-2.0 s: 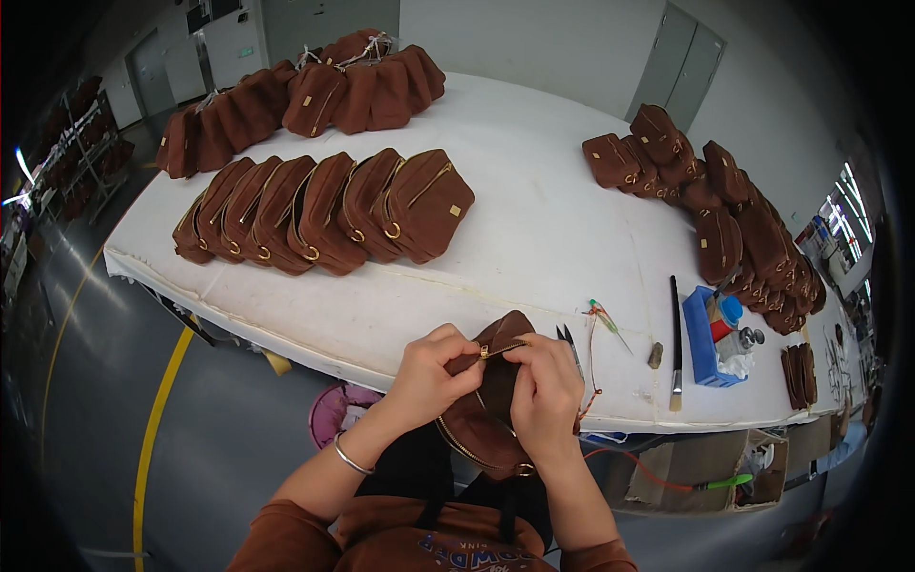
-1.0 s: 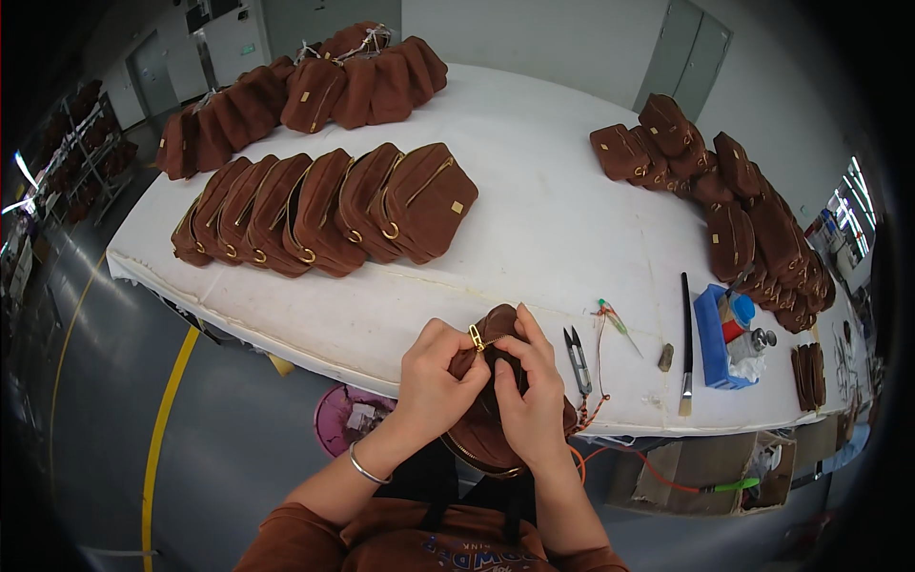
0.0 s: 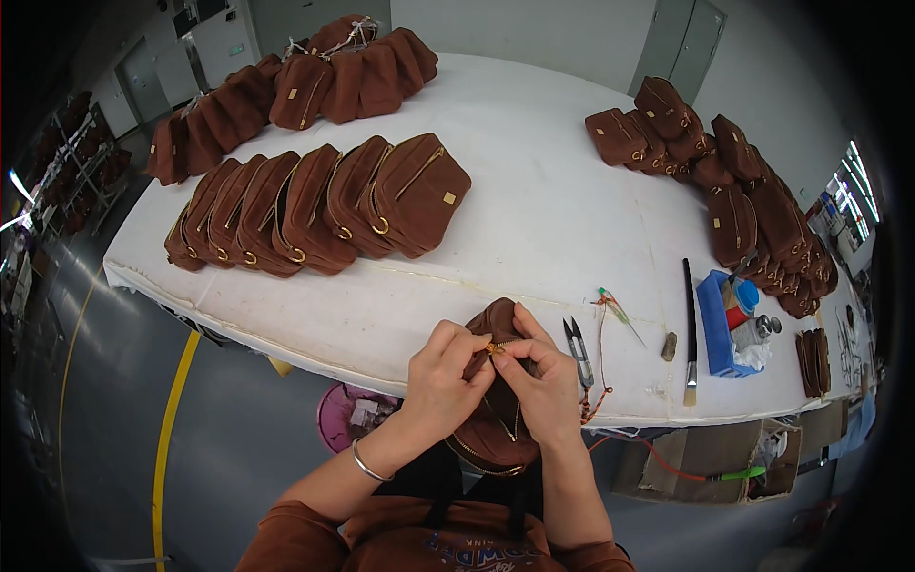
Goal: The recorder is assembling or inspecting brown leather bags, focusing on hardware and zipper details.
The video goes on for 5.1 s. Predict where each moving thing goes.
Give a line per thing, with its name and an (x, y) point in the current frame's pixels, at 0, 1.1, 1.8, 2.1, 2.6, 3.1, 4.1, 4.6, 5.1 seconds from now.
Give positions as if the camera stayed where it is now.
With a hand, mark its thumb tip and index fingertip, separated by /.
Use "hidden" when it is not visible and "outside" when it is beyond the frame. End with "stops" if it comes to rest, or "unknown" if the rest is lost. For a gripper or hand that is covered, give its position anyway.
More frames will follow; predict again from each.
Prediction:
brown leather zipper bag: (495, 389) (495, 389) (496, 389) (507, 385) (506, 384) (511, 368) (496, 349) (489, 351) (490, 353)
left hand: (486, 357)/(486, 338) (485, 363)/(485, 339) (482, 365)/(473, 338) (467, 360)/(458, 334) (436, 339)/(457, 318) (431, 351)/(455, 322) (463, 364)/(472, 297) (463, 377)/(469, 303) (469, 375)/(466, 302)
right hand: (497, 357)/(496, 350) (496, 359)/(497, 353) (506, 365)/(507, 358) (612, 379)/(616, 369) (645, 403)/(651, 382) (474, 435)/(455, 372) (546, 342)/(528, 320) (495, 345)/(499, 326) (496, 342)/(499, 327)

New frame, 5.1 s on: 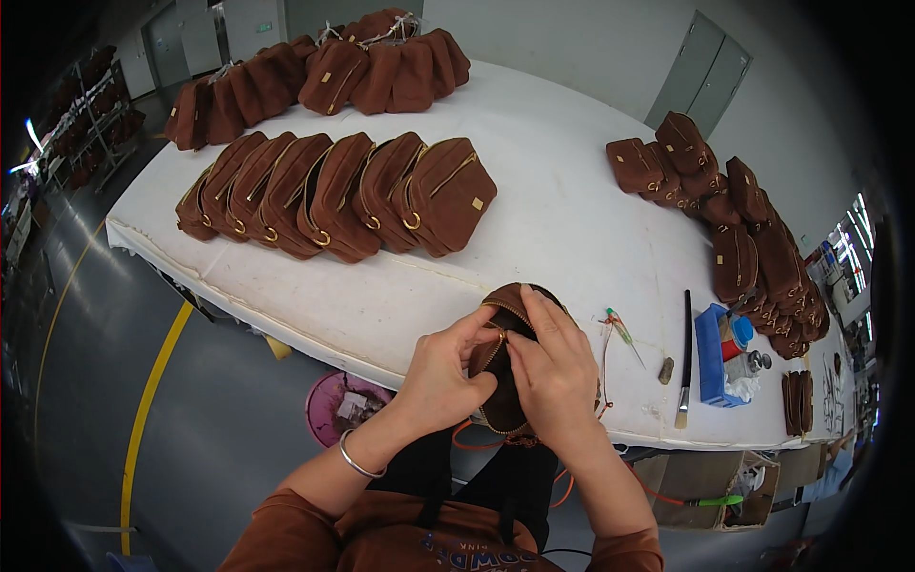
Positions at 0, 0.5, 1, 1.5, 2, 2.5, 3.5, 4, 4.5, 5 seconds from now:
brown leather zipper bag: (508, 357) (515, 354) (509, 356) (526, 346) (506, 345) (509, 343) (564, 334) (555, 342) (540, 353) (531, 366)
left hand: (483, 376)/(487, 306) (485, 378)/(490, 306) (492, 374)/(488, 306) (484, 360)/(491, 294) (458, 324)/(454, 290) (450, 253)/(496, 270) (549, 361)/(561, 348) (536, 370)/(547, 367) (525, 406)/(544, 374) (469, 348)/(509, 351)
right hand: (516, 347)/(520, 333) (534, 341)/(542, 336) (523, 350)/(524, 337) (540, 361)/(546, 351) (666, 420)/(669, 414) (653, 418)/(656, 406) (617, 354)/(632, 318) (608, 367)/(626, 331) (594, 393)/(619, 354) (589, 406)/(598, 382)

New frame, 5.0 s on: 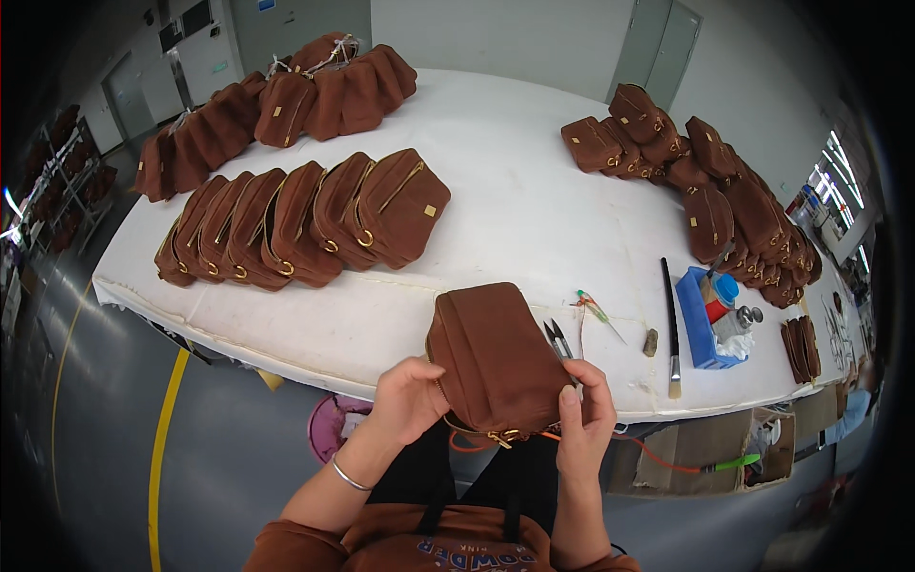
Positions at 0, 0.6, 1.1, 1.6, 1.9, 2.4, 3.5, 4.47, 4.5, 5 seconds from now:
brown leather zipper bag: (497, 360) (482, 388) (479, 416) (477, 415) (478, 413) (478, 406) (463, 404) (472, 397) (473, 398) (475, 379)
left hand: (432, 351)/(474, 348) (445, 352)/(468, 334) (459, 390)/(485, 370) (475, 366)/(498, 350) (482, 366)/(509, 354) (481, 337)/(506, 337) (449, 321)/(474, 328) (422, 363)/(424, 359) (421, 363)/(424, 359) (424, 348)/(429, 350)
right hand: (563, 391)/(569, 365) (562, 375)/(562, 354) (512, 350)/(518, 338) (531, 341)/(527, 343) (531, 335)/(526, 340) (560, 316)/(554, 322) (473, 356)/(482, 357) (542, 328)/(547, 329) (558, 325)/(563, 324) (571, 347)/(572, 334)

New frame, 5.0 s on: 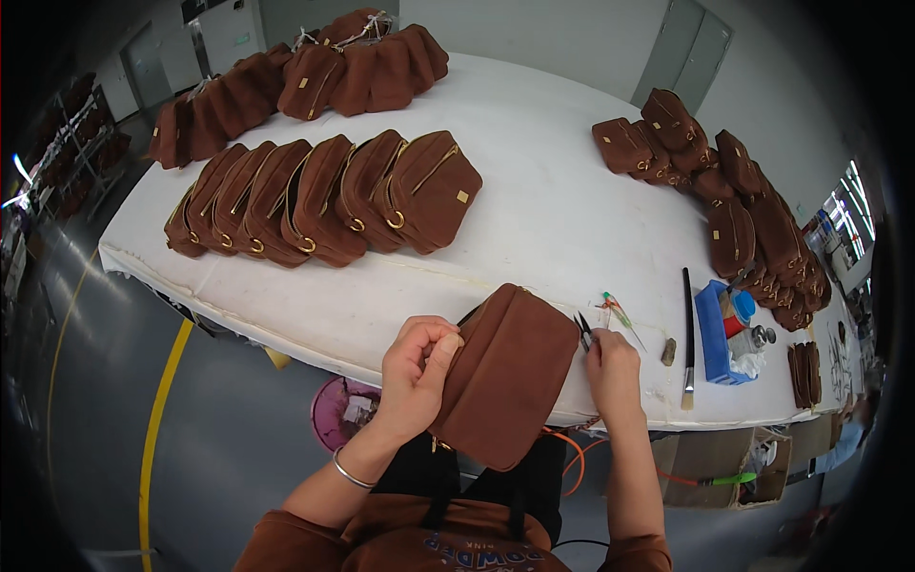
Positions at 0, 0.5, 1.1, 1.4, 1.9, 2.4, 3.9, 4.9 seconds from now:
brown leather zipper bag: (503, 376) (500, 377) (497, 376) (498, 375) (498, 373) (486, 373) (500, 322) (520, 333)
black thread snips: (586, 335) (497, 349) (465, 343) (462, 341) (524, 307) (568, 282) (694, 384) (438, 372)
left hand: (454, 340)/(457, 342) (453, 339)/(452, 336) (454, 338)/(452, 332) (454, 336)/(452, 333) (456, 337)/(455, 332) (361, 399)/(344, 390) (432, 253)/(441, 251) (437, 357)/(445, 365)
right hand: (594, 350)/(597, 337) (503, 363)/(503, 334) (487, 361)/(488, 340) (485, 362)/(487, 343) (491, 366)/(487, 350) (531, 290)/(537, 282) (572, 368)/(588, 340) (483, 388)/(483, 365)

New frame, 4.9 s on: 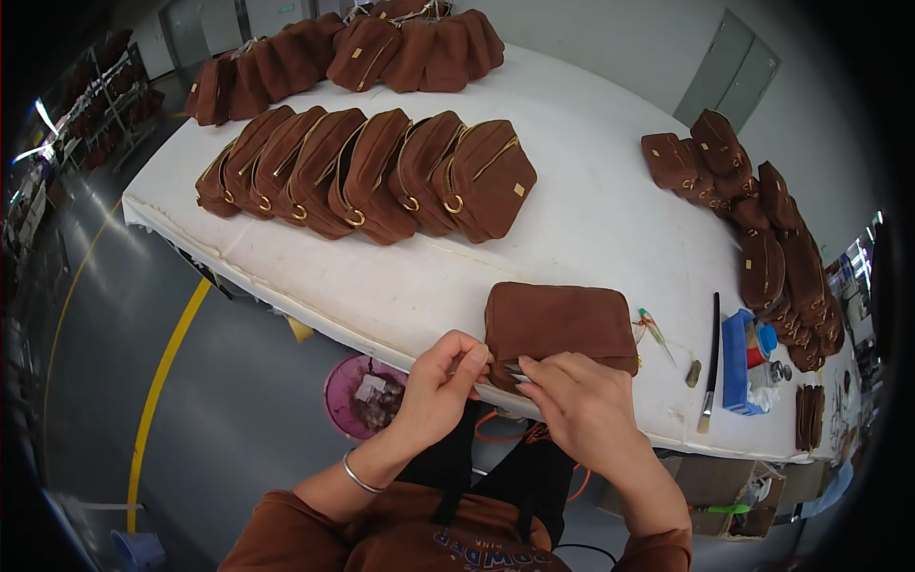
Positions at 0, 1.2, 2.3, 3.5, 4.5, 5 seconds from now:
brown leather zipper bag: (559, 335) (560, 338) (560, 344) (610, 283) (616, 322) (594, 353)
black thread snips: (519, 373) (501, 369) (661, 325) (670, 360) (664, 384) (694, 406)
left hand: (481, 351)/(486, 359) (486, 350)/(490, 363) (448, 411)/(457, 392) (617, 311)/(629, 306) (613, 346)/(613, 361) (565, 391)/(570, 385)
right hand: (527, 388)/(530, 365) (531, 392)/(523, 367) (635, 315)/(655, 294) (662, 354)/(678, 334) (644, 371)/(659, 364) (682, 380)/(676, 373)

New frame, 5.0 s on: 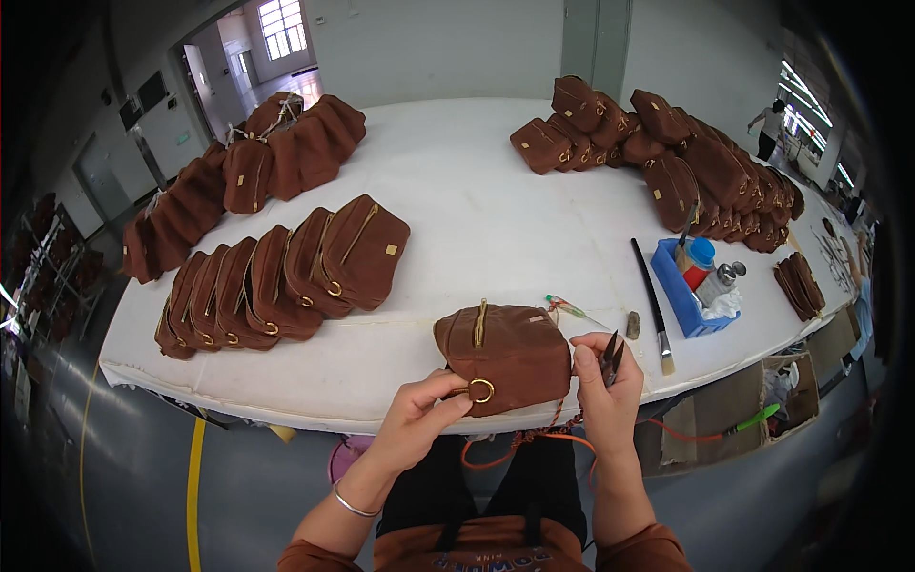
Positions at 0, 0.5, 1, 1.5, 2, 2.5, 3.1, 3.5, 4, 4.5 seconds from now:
brown leather zipper bag: (505, 357) (503, 362) (476, 370) (469, 366) (472, 371) (473, 372) (466, 371) (463, 384) (471, 400) (477, 405)
black thread snips: (610, 363) (596, 379) (564, 394) (557, 392) (566, 401) (565, 410) (589, 406) (425, 502) (478, 493) (532, 479)
left hand: (469, 403)/(476, 396) (486, 406)/(492, 370) (480, 424)/(491, 369) (481, 430)/(492, 374) (486, 432)/(488, 369) (488, 436)/(494, 376) (467, 432)/(474, 379) (424, 420)/(445, 370) (420, 405)/(441, 379) (434, 396)/(450, 382)
right hand: (581, 347)/(577, 342) (568, 369)/(565, 349) (505, 406)/(528, 356) (501, 399)/(519, 356) (545, 405)/(557, 359) (547, 410)/(552, 375) (568, 413)/(569, 383) (441, 524)/(407, 508) (396, 529)/(396, 507) (497, 493)/(498, 485)

